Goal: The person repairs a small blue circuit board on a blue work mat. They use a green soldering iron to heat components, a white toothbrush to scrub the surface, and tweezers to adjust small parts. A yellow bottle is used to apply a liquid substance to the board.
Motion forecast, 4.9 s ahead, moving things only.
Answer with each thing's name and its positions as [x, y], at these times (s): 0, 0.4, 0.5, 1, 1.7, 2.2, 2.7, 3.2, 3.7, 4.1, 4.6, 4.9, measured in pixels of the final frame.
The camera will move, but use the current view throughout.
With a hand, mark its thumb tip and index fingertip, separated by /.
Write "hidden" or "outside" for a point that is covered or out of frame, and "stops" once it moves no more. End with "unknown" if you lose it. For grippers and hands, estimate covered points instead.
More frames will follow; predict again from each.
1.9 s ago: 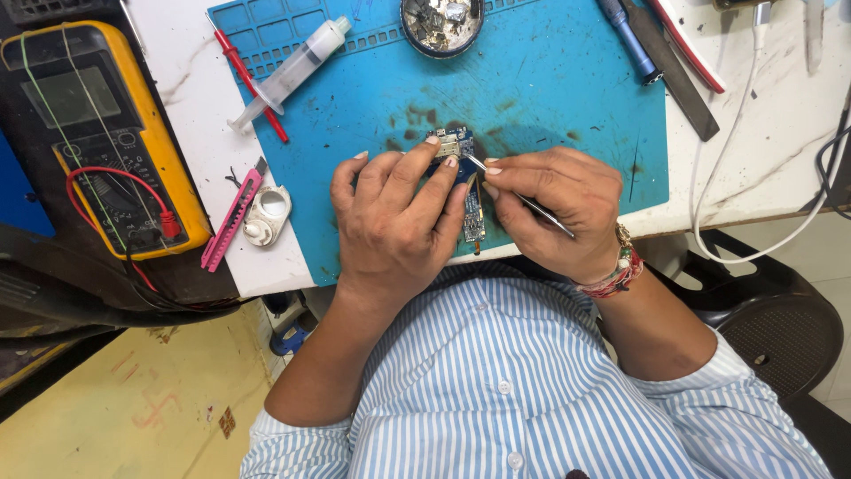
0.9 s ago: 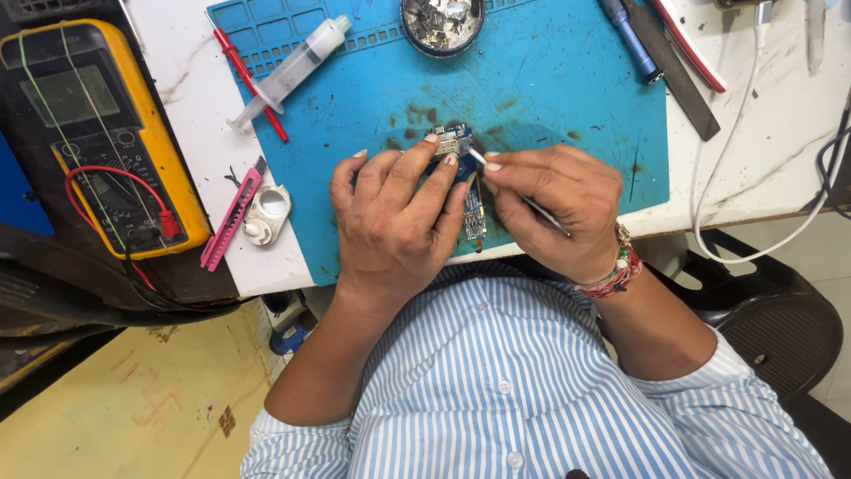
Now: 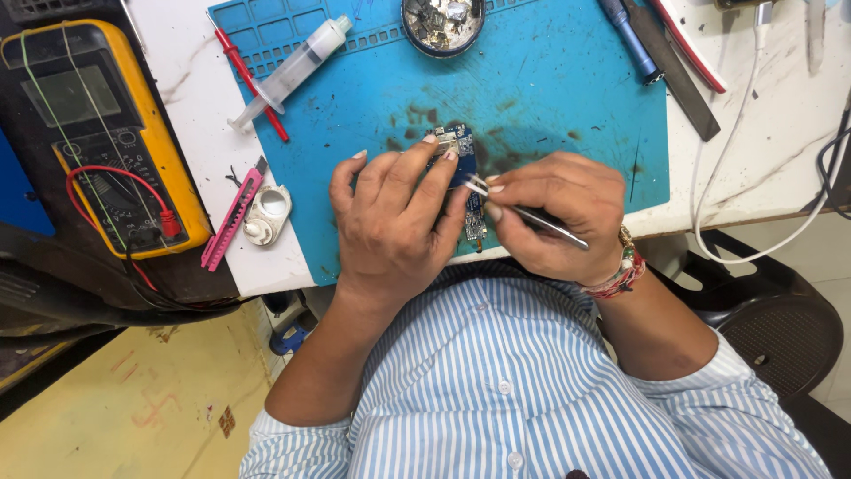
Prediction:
small blue circuit board: [464, 170] [466, 172] [464, 173] [464, 172] [463, 169] [472, 168] [459, 161] [447, 148] [457, 150] [457, 150] [449, 151] [448, 158]
curved metal tweezers: [527, 214] [527, 190] [523, 191] [512, 200] [527, 223] [578, 188] [592, 164] [586, 147] [544, 30] [532, 10] [589, 167] [560, 209]
left hand: [460, 189]/[449, 158] [466, 191]/[447, 164] [463, 189]/[448, 155] [461, 187]/[448, 154] [456, 188]/[448, 170] [491, 193]/[446, 130] [477, 190]/[450, 141] [478, 208]/[470, 143] [487, 49]/outside [481, 43]/outside [470, 191]/[458, 157] [479, 215]/[475, 184]
right hand: [497, 204]/[498, 192] [507, 180]/[510, 164] [500, 182]/[503, 167] [490, 191]/[493, 177] [502, 208]/[509, 196] [569, 187]/[571, 153] [573, 160]/[580, 136] [568, 140]/[577, 112] [512, 19]/outside [505, 7]/outside [561, 156]/[566, 137] [537, 197]/[540, 187]

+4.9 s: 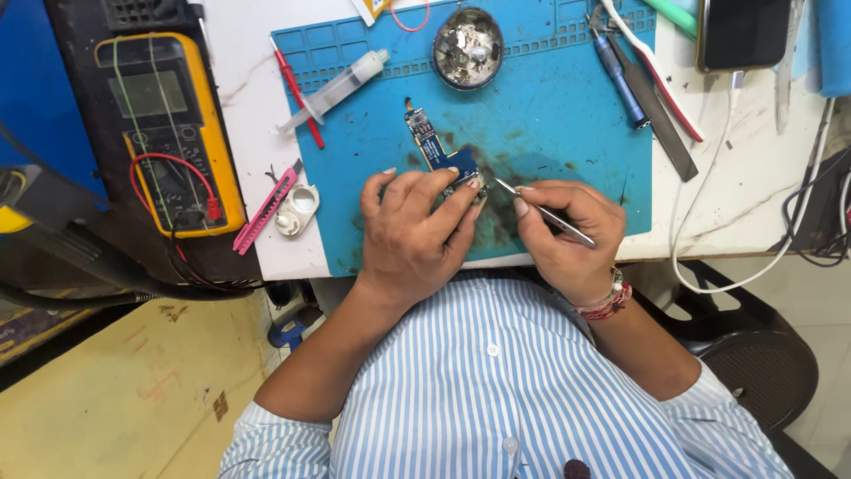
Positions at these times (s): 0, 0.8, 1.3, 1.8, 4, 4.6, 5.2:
curved metal tweezers: [545, 213] [532, 208] [530, 208] [530, 208] [550, 145] stops

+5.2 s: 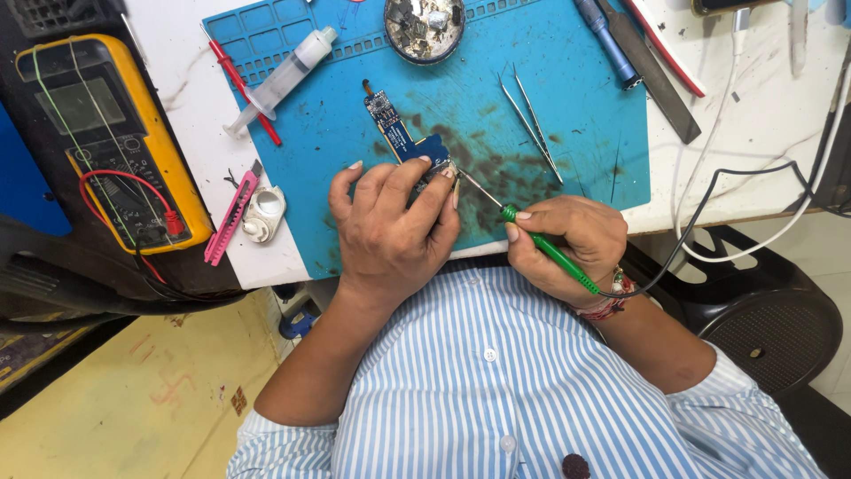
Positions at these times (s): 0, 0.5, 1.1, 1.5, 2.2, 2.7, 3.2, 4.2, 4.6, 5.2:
small blue circuit board: [420, 149] [420, 149] [420, 149] [420, 149] [421, 150] [420, 149] [426, 157] [420, 166] [454, 201] [441, 179]
green soldering iron: [535, 236] [534, 236] [534, 234] [534, 233] [531, 233] [527, 232] [548, 221] [487, 166] [546, 170] [516, 228]
left hand: [450, 195]/[446, 171] [451, 195]/[445, 172] [452, 195]/[446, 170] [452, 194]/[447, 171] [451, 195]/[446, 173] [451, 194]/[445, 172] [404, 204]/[431, 135] [449, 227]/[430, 187] [439, 201]/[444, 146] [421, 186]/[422, 160]
right hand: [511, 227]/[525, 218] [512, 227]/[524, 219] [512, 227]/[522, 218] [512, 225]/[522, 216] [511, 224]/[520, 217] [512, 223]/[521, 214] [516, 215]/[519, 190] [460, 200]/[469, 132] [543, 182]/[546, 128] [498, 217]/[511, 207]

